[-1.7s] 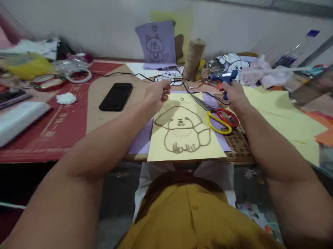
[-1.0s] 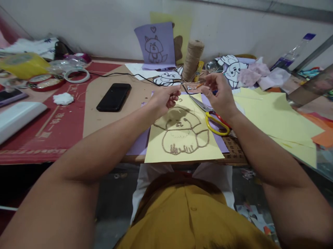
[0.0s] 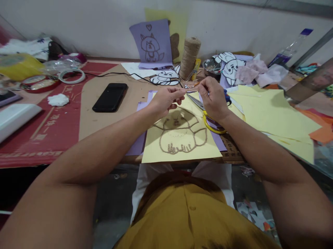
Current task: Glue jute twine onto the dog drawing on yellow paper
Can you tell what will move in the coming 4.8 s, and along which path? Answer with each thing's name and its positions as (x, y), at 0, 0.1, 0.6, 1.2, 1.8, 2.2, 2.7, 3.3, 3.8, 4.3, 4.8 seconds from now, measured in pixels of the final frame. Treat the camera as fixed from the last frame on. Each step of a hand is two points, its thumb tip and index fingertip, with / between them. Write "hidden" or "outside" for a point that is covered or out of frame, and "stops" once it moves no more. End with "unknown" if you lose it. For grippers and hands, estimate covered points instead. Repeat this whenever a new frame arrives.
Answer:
left hand: (187, 91)/(183, 97) (187, 92)/(186, 96) (186, 94)/(186, 95) (187, 94)/(186, 95) (186, 92)/(186, 94) (186, 95)/(187, 95) (185, 96)/(187, 95) (188, 97)/(189, 97) (187, 93)/(187, 93) (192, 96)/(190, 97) (187, 90)/(186, 94)
right hand: (198, 84)/(199, 92) (199, 83)/(199, 93) (199, 82)/(204, 98) (200, 82)/(201, 95) (195, 87)/(197, 90) (198, 83)/(202, 96) (199, 83)/(202, 101) (195, 86)/(199, 105) (199, 80)/(200, 101) (196, 84)/(195, 105) (198, 82)/(196, 104)

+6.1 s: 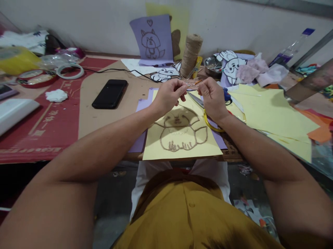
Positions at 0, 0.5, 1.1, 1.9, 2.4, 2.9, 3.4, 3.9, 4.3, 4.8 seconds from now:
short piece of jute twine: (192, 86) (191, 87) (192, 89) (193, 90) (192, 92) (191, 91) (190, 92) (189, 92) (180, 81) (169, 90)
left hand: (191, 87)/(185, 92) (186, 91)/(186, 90) (187, 91)/(186, 90) (191, 94)/(189, 94) (199, 94)/(191, 100) (194, 91)/(188, 99) (190, 96)/(188, 95) (194, 90)/(187, 93) (178, 77)/(173, 80) (167, 92)/(167, 93)
right hand: (199, 81)/(200, 92) (198, 85)/(199, 90) (197, 84)/(197, 94) (195, 86)/(198, 95) (193, 89)/(195, 101) (189, 92)/(191, 93) (189, 92)/(193, 95) (183, 95)/(189, 99) (202, 82)/(203, 83) (225, 94)/(228, 95)

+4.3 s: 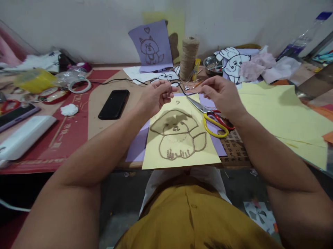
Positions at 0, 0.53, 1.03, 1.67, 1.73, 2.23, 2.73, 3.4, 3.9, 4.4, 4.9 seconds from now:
blue hot glue gun: (222, 97) (222, 97) (218, 88) (194, 49) (188, 50) (187, 59) (187, 66) (196, 65) (173, 63) (172, 71) (170, 78)
short piece of jute twine: (177, 89) (168, 96) (171, 97) (170, 101) stops
left hand: (175, 84)/(169, 88) (166, 98)/(166, 99) (166, 99)/(169, 98) (166, 101)/(170, 101) stops
right hand: (199, 88)/(200, 88) (226, 95)/(230, 95) (227, 97)/(229, 95) (210, 82)/(213, 70) (204, 78)/(209, 71) unknown

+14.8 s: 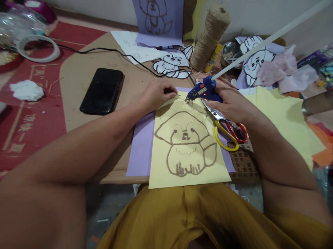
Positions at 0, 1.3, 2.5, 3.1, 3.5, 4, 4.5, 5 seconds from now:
blue hot glue gun: (206, 90) hidden (225, 92) (233, 95) stops
short piece of jute twine: (178, 95) (178, 95) (183, 97) stops
left hand: (175, 95)/(176, 96) (174, 94)/(176, 95) (178, 95)/(181, 97) (180, 96)/(183, 98) stops

